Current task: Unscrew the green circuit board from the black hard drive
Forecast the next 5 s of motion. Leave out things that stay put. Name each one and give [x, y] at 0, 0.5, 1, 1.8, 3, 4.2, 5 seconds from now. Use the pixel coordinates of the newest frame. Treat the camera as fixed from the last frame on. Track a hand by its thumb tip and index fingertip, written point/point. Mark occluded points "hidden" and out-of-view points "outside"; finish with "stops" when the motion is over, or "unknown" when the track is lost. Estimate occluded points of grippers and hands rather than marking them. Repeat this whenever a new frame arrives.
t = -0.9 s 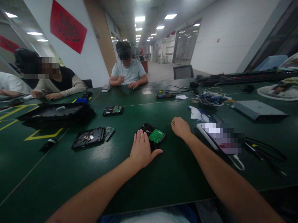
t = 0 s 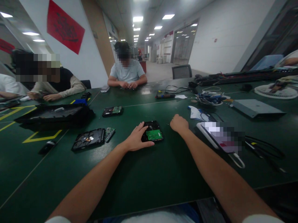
yellow and black screwdriver: [173, 121] [172, 120] [166, 125] [158, 128] stops
left hand: [153, 144]/[148, 126] [155, 143]/[151, 129] [154, 141]/[152, 130] stops
right hand: [173, 120]/[175, 119] [172, 122]/[173, 121] [164, 126]/[162, 125] [155, 129]/[155, 129] stops

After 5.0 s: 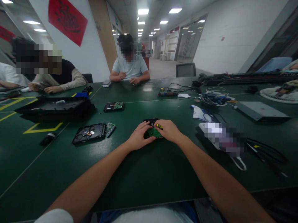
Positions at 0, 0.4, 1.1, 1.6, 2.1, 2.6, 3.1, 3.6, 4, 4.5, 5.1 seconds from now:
yellow and black screwdriver: [159, 126] [163, 120] [167, 114] [163, 114] [160, 116] stops
right hand: [156, 127]/[155, 127] [162, 122]/[159, 117] [166, 117]/[166, 105] [161, 117]/[166, 102] [158, 119]/[162, 105] stops

